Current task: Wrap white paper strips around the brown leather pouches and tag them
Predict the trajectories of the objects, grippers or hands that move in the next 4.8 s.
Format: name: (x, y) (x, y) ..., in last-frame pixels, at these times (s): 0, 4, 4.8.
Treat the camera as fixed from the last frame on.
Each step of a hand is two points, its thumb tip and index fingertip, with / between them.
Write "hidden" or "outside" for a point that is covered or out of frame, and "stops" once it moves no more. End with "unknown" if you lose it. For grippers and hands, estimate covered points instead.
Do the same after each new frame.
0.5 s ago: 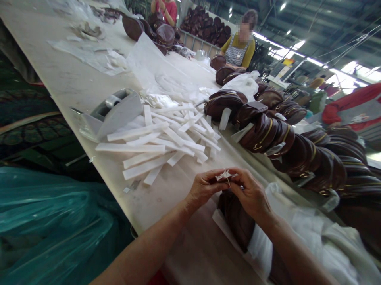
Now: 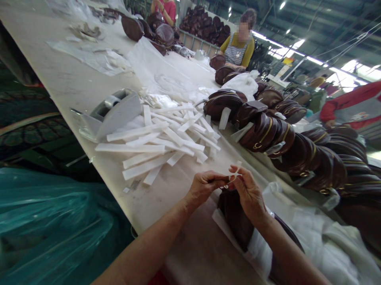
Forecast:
brown leather pouch: (253, 228) outside outside
left hand: (231, 184)/(229, 180) (269, 207)/(264, 209) (314, 283)/(310, 264)
right hand: (233, 177)/(230, 169) outside outside

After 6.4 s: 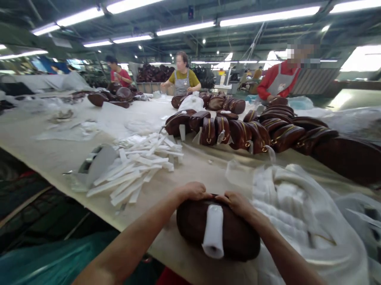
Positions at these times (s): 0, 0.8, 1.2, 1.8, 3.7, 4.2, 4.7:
brown leather pouch: (218, 228) (203, 213) (197, 208) (218, 225) (217, 220) (217, 205) (216, 203)
narrow white paper strip: hidden hidden (171, 160) (209, 189) (212, 177) stops
right hand: (216, 194)/(225, 204) (168, 163)/(165, 161) (173, 161)/(172, 164) (232, 193)/(227, 195) unknown

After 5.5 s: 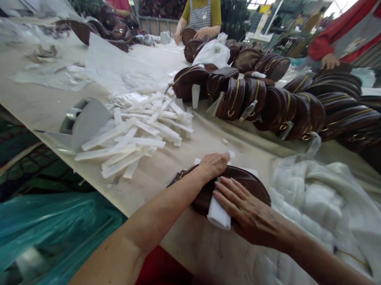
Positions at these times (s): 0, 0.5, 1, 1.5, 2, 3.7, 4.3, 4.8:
brown leather pouch: (225, 192) (222, 189) (223, 188) (221, 186) (222, 187) (240, 192) (240, 192) (215, 181)
left hand: (225, 160)/(226, 161) (233, 157)/(232, 161) (231, 151)/(226, 155) (228, 188)/(228, 192) (226, 203)/(231, 208) unknown
right hand: (234, 213)/(213, 194) (229, 209)/(213, 197) (228, 211)/(213, 196) (227, 213)/(213, 196) (233, 215)/(228, 200) unknown

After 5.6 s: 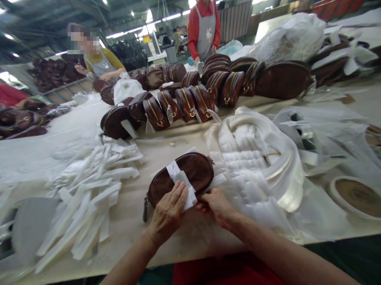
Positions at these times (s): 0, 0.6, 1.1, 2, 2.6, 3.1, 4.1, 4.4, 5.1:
brown leather pouch: (180, 180) (187, 179) (187, 180) (194, 181) (197, 182) (200, 184) (195, 181) (192, 179) (186, 178)
wide translucent white paper strip: (199, 207) (191, 212) (188, 206) (188, 210) (184, 207) (182, 200) (182, 207) (183, 215) (192, 214)
left hand: (182, 202)/(188, 190) (182, 205)/(188, 190) (182, 205)/(188, 195) (186, 204)/(189, 195) (184, 202)/(187, 194) (184, 202)/(187, 193) (181, 204)/(186, 194) (178, 211)/(183, 200) (188, 203)/(189, 199)
right hand: (197, 198)/(196, 201) (194, 191)/(185, 193) (195, 195)/(188, 201) (180, 162)/(177, 166) (180, 162)/(179, 166) (179, 160)/(180, 166) (192, 194)/(184, 192) (189, 199)/(185, 195) (198, 201)/(189, 199)

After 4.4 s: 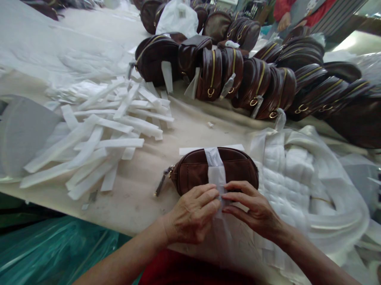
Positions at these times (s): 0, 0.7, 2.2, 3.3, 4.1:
brown leather pouch: (216, 173) (222, 177) (221, 180) (217, 175) (218, 177)
wide translucent white paper strip: (223, 226) (234, 229) (228, 244) (217, 184) (220, 180)
left hand: (212, 214)/(222, 205) (226, 211)/(227, 206) (221, 210)/(226, 206) (221, 215)/(216, 212) (221, 187)/(222, 170)
right hand: (227, 206)/(223, 198) (242, 217)/(234, 209) outside (220, 167)/(218, 172) (216, 160)/(220, 166)

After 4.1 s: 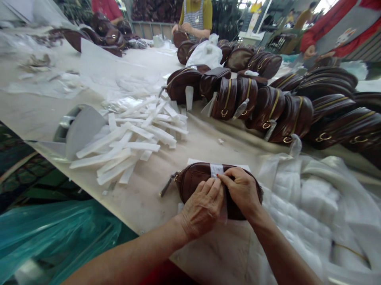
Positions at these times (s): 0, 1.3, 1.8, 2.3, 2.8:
wide translucent white paper strip: (220, 194) (229, 199) (230, 199) (218, 195) (219, 190)
piece of clear tape: hidden outside outside (304, 236) (216, 168)
left hand: (221, 201)/(224, 184) (223, 197)/(238, 191) (226, 201)/(238, 189) (225, 201)/(224, 186) (224, 201)/(225, 187)
right hand: (220, 174)/(223, 181) outside outside unknown

